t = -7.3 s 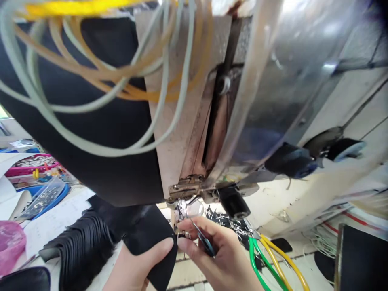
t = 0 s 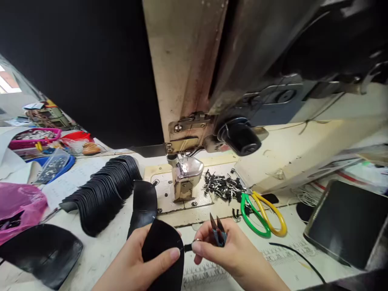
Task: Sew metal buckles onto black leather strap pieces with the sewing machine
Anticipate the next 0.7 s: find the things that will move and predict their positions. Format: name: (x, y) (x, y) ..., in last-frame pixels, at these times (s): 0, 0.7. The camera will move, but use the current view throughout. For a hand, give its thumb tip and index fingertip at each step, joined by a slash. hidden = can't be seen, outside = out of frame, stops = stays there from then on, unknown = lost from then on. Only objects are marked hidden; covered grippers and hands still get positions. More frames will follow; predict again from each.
right hand: (189, 243)/(196, 242) (192, 250)/(199, 246)

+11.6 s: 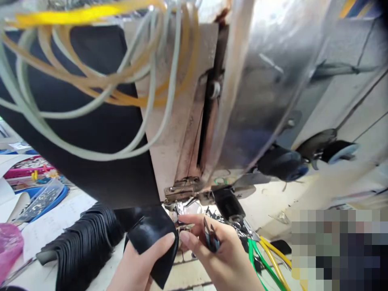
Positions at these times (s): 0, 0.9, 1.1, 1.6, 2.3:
black leather piece: (152, 238) (168, 226) (168, 226) (153, 235) (132, 248)
small thread snips: (211, 237) hidden hidden (208, 215) (216, 280)
metal buckle with black tab: (184, 228) hidden hidden hidden (183, 262)
left hand: (171, 230)/(167, 214) (176, 205)/(175, 203) (178, 204)/(172, 195) unknown
right hand: (183, 232)/(180, 226) (190, 216)/(186, 227) (191, 217)/(188, 226) (191, 210)/(186, 214) (190, 269)/(186, 253)

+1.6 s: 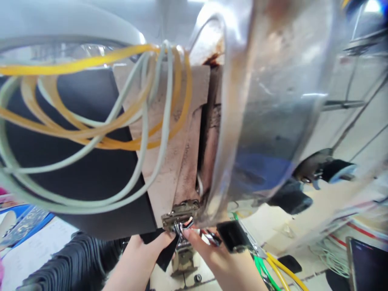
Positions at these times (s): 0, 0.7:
black leather piece: (150, 264) (127, 281)
small thread snips: (210, 237) outside
right hand: (192, 232)/(186, 236) outside/(187, 287)

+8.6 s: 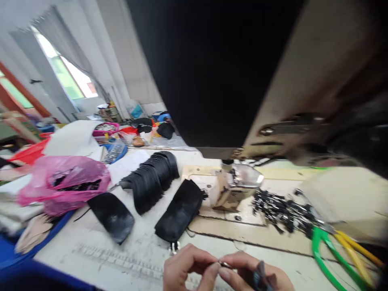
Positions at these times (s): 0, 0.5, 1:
black leather piece: (112, 216) (117, 218) (185, 257)

